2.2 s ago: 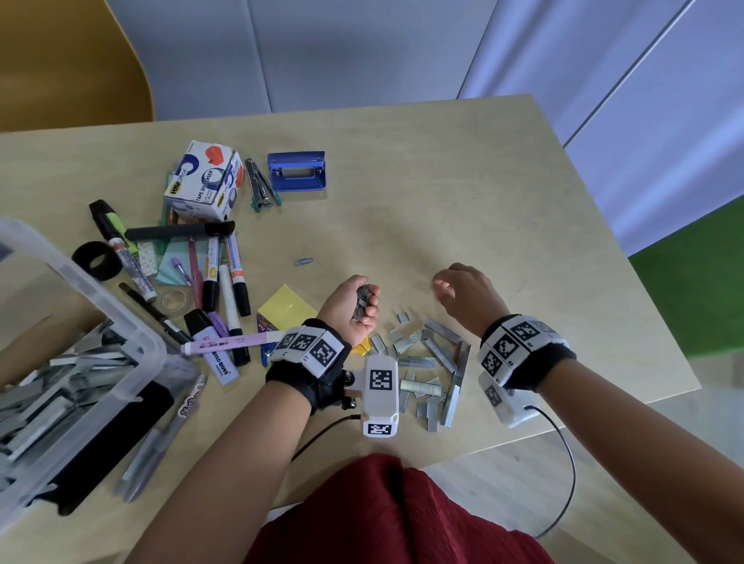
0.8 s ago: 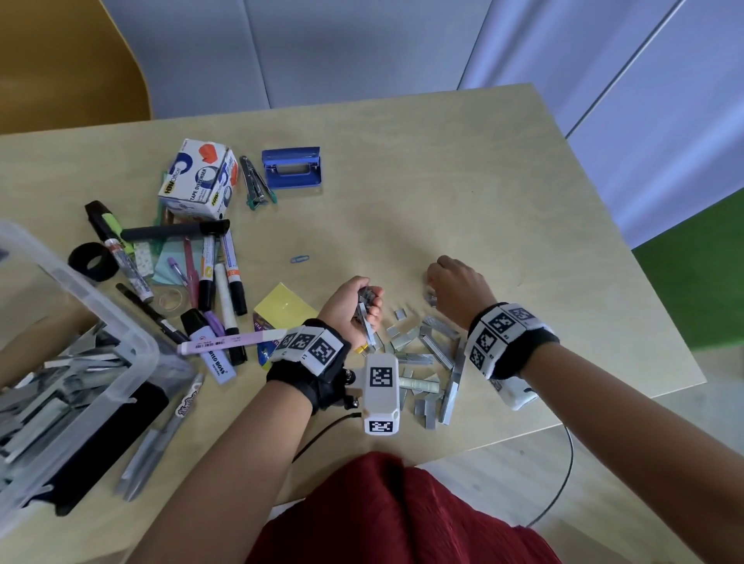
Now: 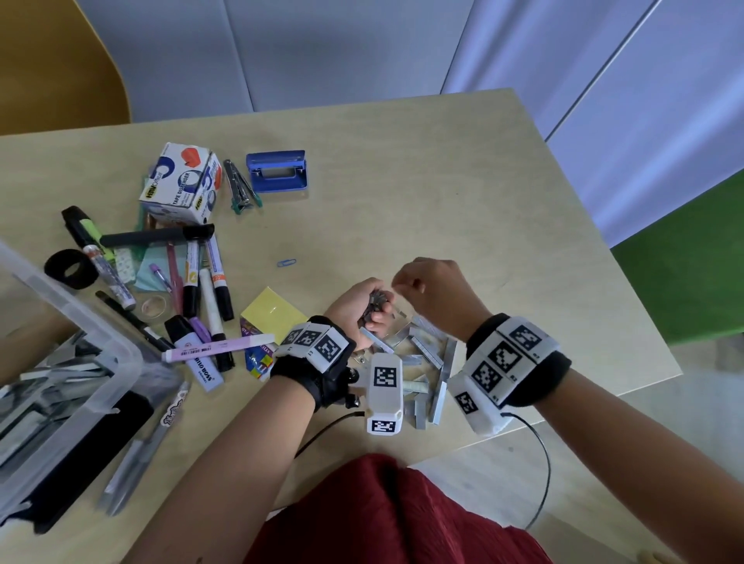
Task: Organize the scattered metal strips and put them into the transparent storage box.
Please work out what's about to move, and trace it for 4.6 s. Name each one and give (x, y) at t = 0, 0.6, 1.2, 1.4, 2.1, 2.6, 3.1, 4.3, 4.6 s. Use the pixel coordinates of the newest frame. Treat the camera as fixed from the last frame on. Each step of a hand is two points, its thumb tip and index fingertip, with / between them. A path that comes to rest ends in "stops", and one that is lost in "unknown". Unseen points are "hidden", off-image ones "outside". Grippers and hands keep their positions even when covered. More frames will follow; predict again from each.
bunch of metal staple strips: (374, 307) (352, 302) (108, 265) outside (10, 371) hidden hidden hidden hidden
bunch of metal staple strips: (423, 341) (423, 341) (423, 341) (423, 341) (423, 341) (423, 341) (423, 341) (385, 298) (387, 296)
left hand: (385, 286)/(386, 299) (365, 277)/(363, 293) (130, 204)/(117, 252) outside (24, 313)/(30, 346) (61, 270)/(97, 278) (350, 335)/(354, 349) (370, 323)/(358, 299) (381, 322)/(358, 294)
right hand: (398, 280)/(394, 287) (420, 298)/(411, 305) (215, 295)/(212, 298) (106, 321)/(100, 327) (73, 367)/(69, 367) (223, 333)/(217, 335) (416, 379)/(415, 327) (391, 318)/(403, 296) (387, 314)/(406, 294)

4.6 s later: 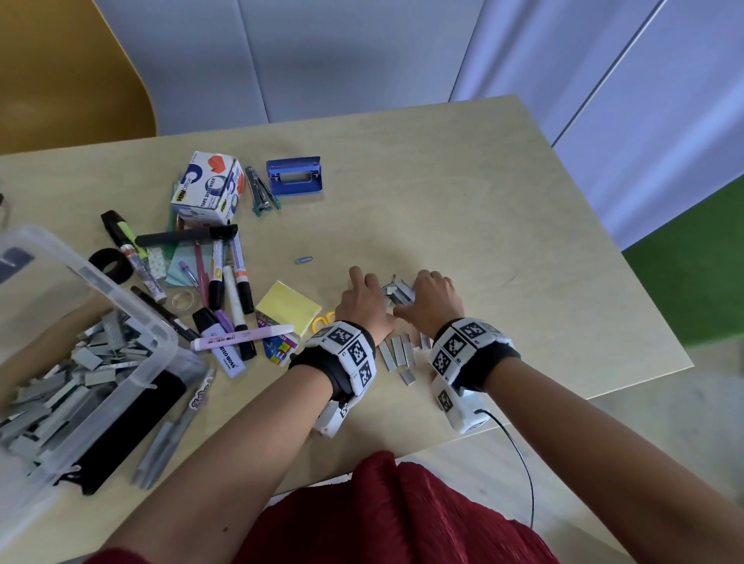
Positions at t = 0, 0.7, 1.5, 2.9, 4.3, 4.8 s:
bunch of metal staple strips: (399, 292) (415, 285) (351, 290) (309, 318) (314, 310) hidden
left hand: (393, 315)/(371, 289) (379, 301)/(370, 283) (334, 269)/(360, 275) (300, 285)/(313, 302) (313, 264)/(321, 298) (338, 282)/(331, 299)
right hand: (399, 307)/(417, 289) (413, 292)/(414, 278) (347, 299)/(347, 292) (383, 298)/(379, 299) (391, 271)/(398, 278) (381, 288)/(391, 296)

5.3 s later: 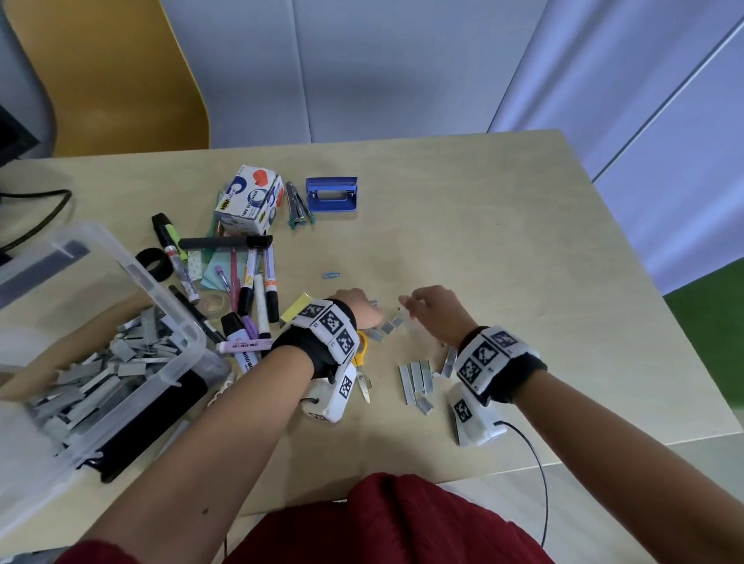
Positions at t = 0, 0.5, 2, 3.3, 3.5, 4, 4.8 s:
transparent plastic storage box: (84, 343) (84, 343) (84, 343) (94, 345) (105, 341) (93, 347) (93, 347)
few short staple strip pieces: (399, 317) hidden (216, 315) (50, 370) hidden hidden hidden
left hand: (372, 314)/(359, 316) (368, 319)/(353, 311) (130, 306)/(105, 333) outside/(11, 282) (1, 290)/(15, 279) (60, 255)/(95, 259) (403, 368)/(385, 366)
right hand: (404, 296)/(416, 319) (398, 303)/(406, 312) (198, 292)/(195, 302) (64, 367)/(48, 358) (36, 427)/(37, 410) (149, 339)/(133, 336) (447, 422)/(472, 423)

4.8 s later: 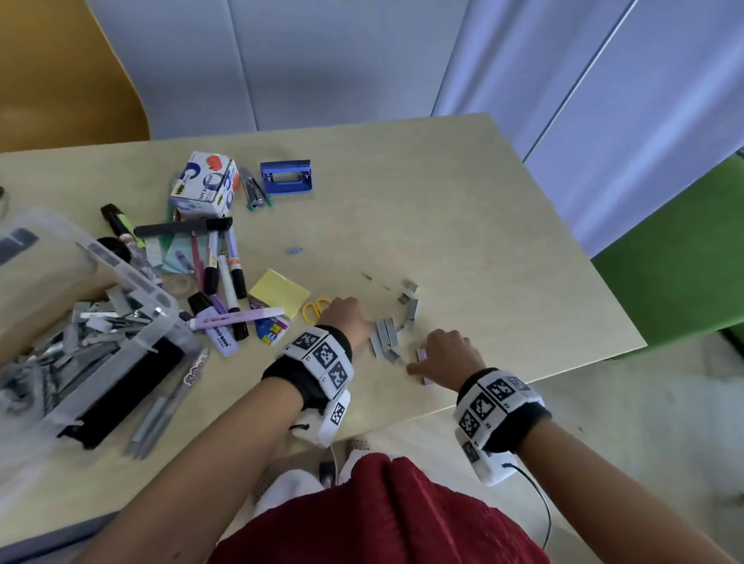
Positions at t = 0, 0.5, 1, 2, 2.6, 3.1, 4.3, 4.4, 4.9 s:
bunch of metal staple strips: (385, 336) (385, 336) (380, 322) (342, 322) (329, 320) (342, 319) (321, 322) hidden hidden
few short staple strip pieces: (409, 305) (409, 305) (409, 305) (409, 305) (408, 305) (387, 287) (424, 276) hidden hidden
left hand: (369, 325)/(353, 327) (367, 320)/(356, 313) (345, 316)/(335, 314) (337, 295)/(348, 294) (329, 294)/(335, 298) (343, 293)/(355, 299) (348, 277)/(331, 294) (349, 290)/(333, 294) (352, 297)/(349, 282)
right hand: (412, 367)/(434, 363) (414, 321)/(415, 317) (381, 326)/(387, 316) (333, 293)/(330, 282) (420, 297)/(400, 294) (395, 299)/(393, 293) (421, 265)/(418, 263) (419, 262)/(421, 263) (392, 282)/(400, 293)

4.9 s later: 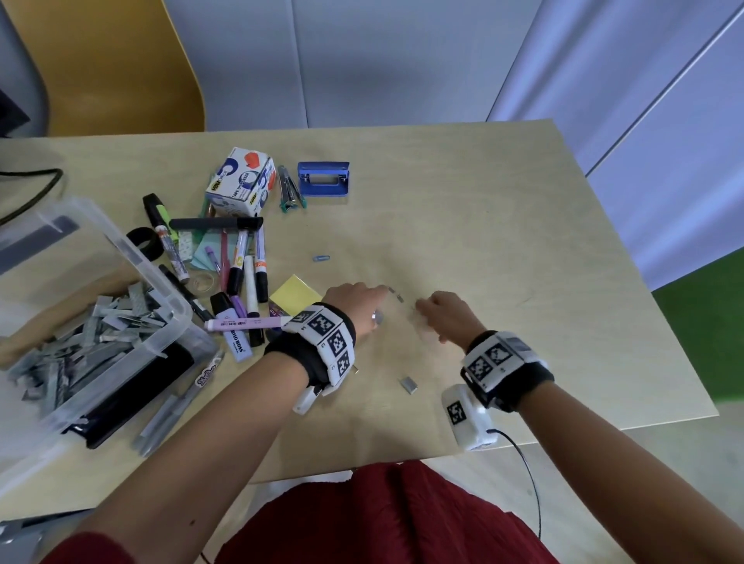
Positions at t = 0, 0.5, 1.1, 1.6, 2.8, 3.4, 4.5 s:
bunch of metal staple strips: hidden hidden (250, 300) (9, 308) hidden hidden hidden
left hand: (374, 315)/(374, 298) (375, 303)/(360, 299) (285, 233)/(277, 252) (76, 265)/(52, 293) (66, 255)/(87, 267) (314, 291)/(322, 299) (336, 297)/(340, 317)
right hand: (419, 304)/(426, 318) (401, 341)/(430, 351) (374, 352)/(395, 363) (119, 284)/(148, 295) (117, 307)/(111, 307) (386, 313)/(378, 311) (336, 316)/(341, 313)

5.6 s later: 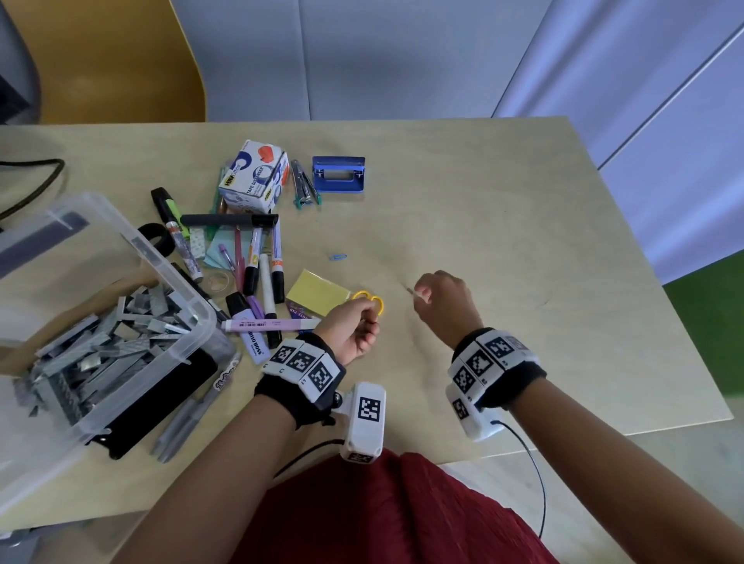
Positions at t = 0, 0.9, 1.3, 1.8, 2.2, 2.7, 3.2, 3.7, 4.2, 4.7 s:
transparent plastic storage box: (93, 316) (93, 316) (93, 316) (93, 316) (93, 316) (93, 316) (93, 316) (93, 316) (93, 316) (140, 321)
left hand: (372, 306)/(371, 318) (383, 292)/(385, 303) (378, 297)/(387, 305) (388, 291)/(397, 303) (389, 296)/(386, 309) (382, 315)/(379, 327) (333, 267)/(326, 280) (116, 269)/(110, 295) (72, 276)/(98, 295) (41, 219)/(53, 207)
right hand: (420, 295)/(415, 290) (427, 275)/(414, 277) (416, 288)/(410, 293) (433, 276)/(427, 279) (434, 308)/(429, 309) (434, 307)/(425, 309) (388, 280)/(379, 285) (185, 273)/(170, 285) (152, 317)/(142, 315) (99, 362)/(96, 358)

